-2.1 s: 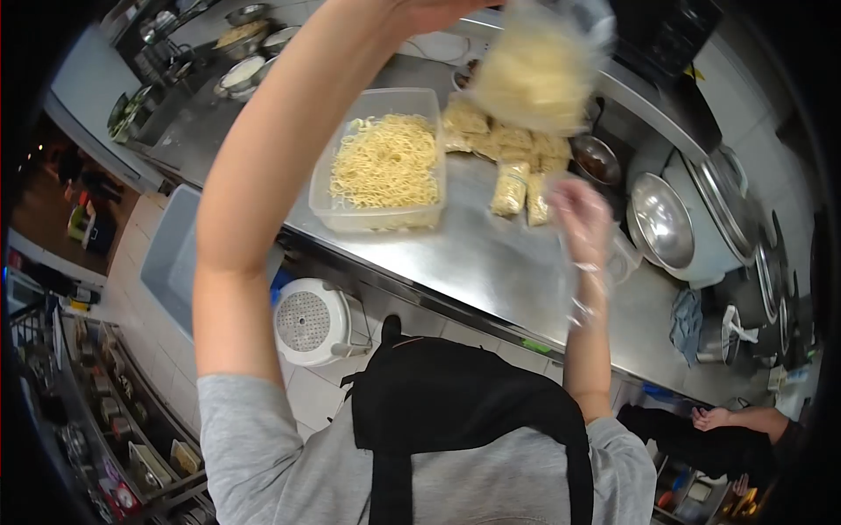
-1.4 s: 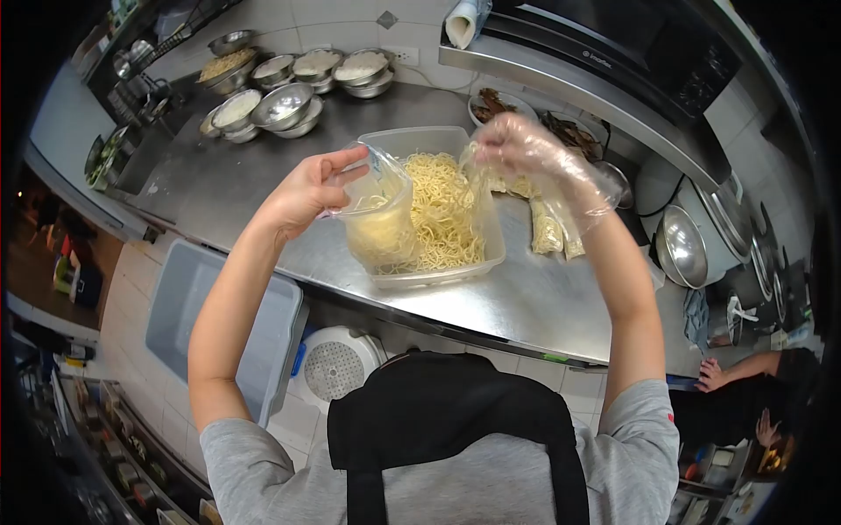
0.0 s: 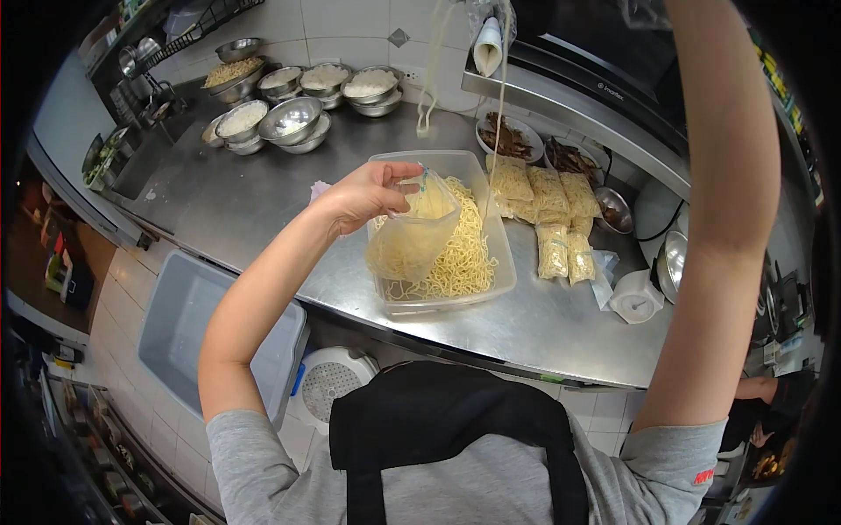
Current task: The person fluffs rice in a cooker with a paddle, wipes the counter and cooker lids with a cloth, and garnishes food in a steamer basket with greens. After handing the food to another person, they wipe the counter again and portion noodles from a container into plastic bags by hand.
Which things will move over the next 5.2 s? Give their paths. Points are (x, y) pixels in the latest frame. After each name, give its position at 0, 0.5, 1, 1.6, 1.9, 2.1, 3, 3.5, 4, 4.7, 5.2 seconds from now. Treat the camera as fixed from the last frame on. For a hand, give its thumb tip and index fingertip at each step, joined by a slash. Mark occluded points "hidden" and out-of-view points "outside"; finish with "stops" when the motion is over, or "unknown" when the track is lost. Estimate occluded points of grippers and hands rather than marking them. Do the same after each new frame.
clear plastic bag of noodles: hidden hidden (413, 236) (409, 233) (402, 219) (386, 207) (499, 219) (611, 320) (616, 322) (615, 328) (607, 323)

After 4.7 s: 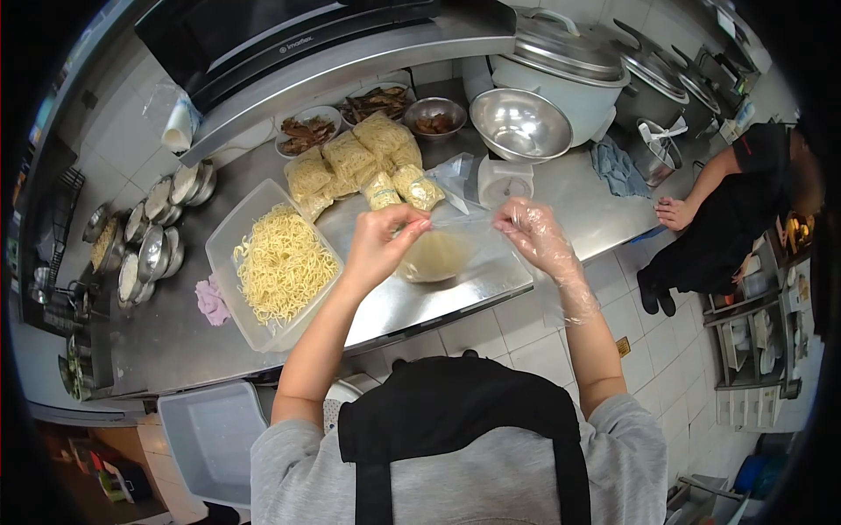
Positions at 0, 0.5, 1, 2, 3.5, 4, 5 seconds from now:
clear plastic bag of noodles: (436, 251) (440, 246) (441, 245) (436, 267) (439, 271) (437, 269) (429, 288)
left hand: (424, 222)/(426, 221) (443, 270)/(437, 215) (442, 263)/(441, 228) (434, 233)/(434, 245) (430, 292)/(431, 286) (428, 263)/(429, 269) (418, 296)/(422, 296)
right hand: (500, 223)/(503, 216) (486, 220)/(490, 213) (446, 276)/(460, 216) (450, 223)/(448, 227) (452, 296)/(451, 284) (442, 254)/(442, 250) (437, 290)/(438, 281)

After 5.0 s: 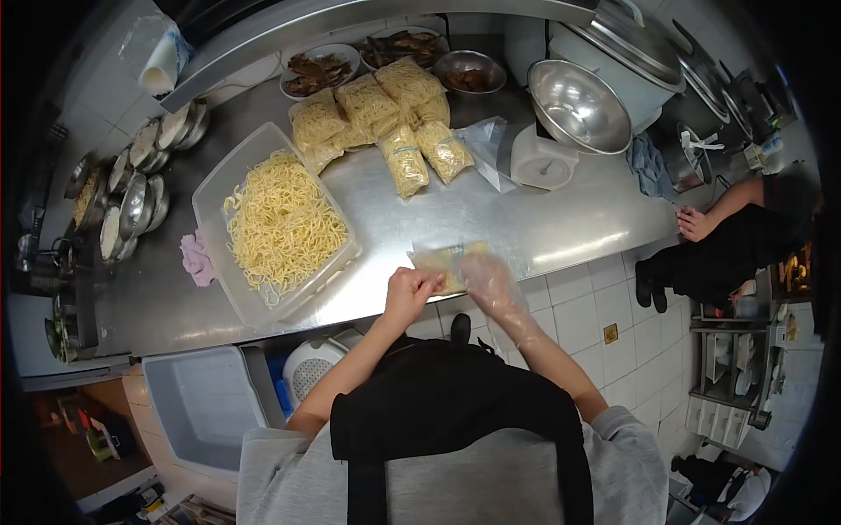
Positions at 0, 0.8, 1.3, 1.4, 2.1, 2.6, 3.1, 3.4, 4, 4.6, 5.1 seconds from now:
clear plastic bag of noodles: (448, 266) (457, 241) (456, 220) (462, 235) (456, 204) (428, 236) (371, 179) stops
empty clear plastic bag: (486, 150) (486, 150) (486, 150) (486, 150) (486, 150) (486, 150) (486, 150) (486, 150) (486, 150) (488, 141) (454, 235)
left hand: (436, 275)/(439, 274) (459, 266)/(467, 230) (449, 239)/(454, 207) (467, 250)/(470, 219) (468, 219)/(463, 201) (350, 247)/(379, 227) (253, 316)/(291, 292) (308, 269)/(332, 244) (454, 179)/(415, 145) (482, 169)/(490, 163) (456, 225)/(466, 219)
right hand: (458, 271)/(458, 259) (456, 207)/(465, 208) (516, 171)/(506, 177) (551, 163)/(521, 169) (479, 223)/(501, 181) (421, 233)/(412, 223) (369, 170)/(376, 163) (394, 177)/(391, 169) (600, 330)/(603, 322) (603, 303)/(604, 293) (519, 244)/(513, 160)

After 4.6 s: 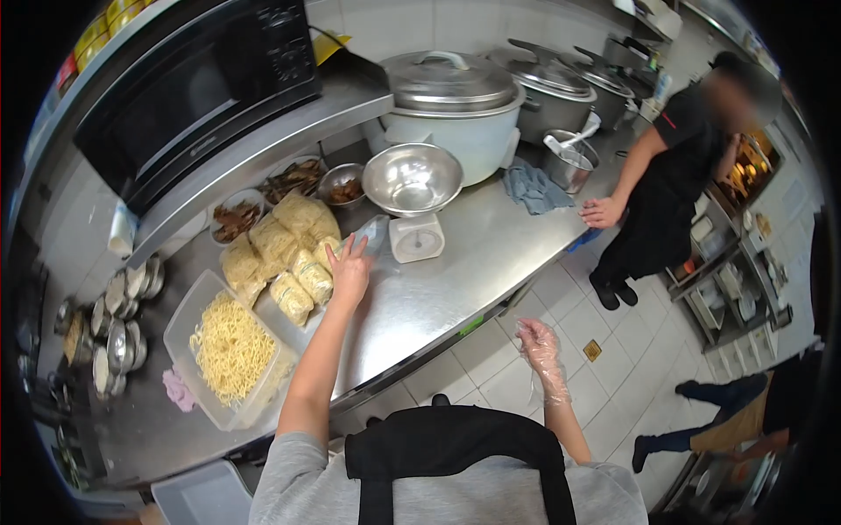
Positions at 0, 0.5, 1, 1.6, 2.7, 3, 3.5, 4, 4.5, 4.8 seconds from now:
empty clear plastic bag: (369, 238) (337, 321) (301, 361) (277, 339) (152, 330) (135, 379) (162, 406) stops
large handful of yellow noodles: hidden hidden hidden hidden hidden hidden (220, 356) (140, 343) (88, 325) (80, 325)
left hand: (365, 263)/(371, 256) (317, 312)/(327, 306) (218, 350)/(241, 349) (243, 352)/(245, 358) (145, 368)/(145, 354) (135, 413)/(121, 387) (158, 440)/(143, 418) stops
right hand: (520, 328)/(518, 319) (366, 310)/(354, 250) (284, 326)/(286, 324) (237, 305)/(243, 298) (164, 315)/(154, 321) (183, 347)/(183, 335) (221, 355)/(213, 342) (106, 307)/(97, 295) (29, 263)/(29, 254) unknown

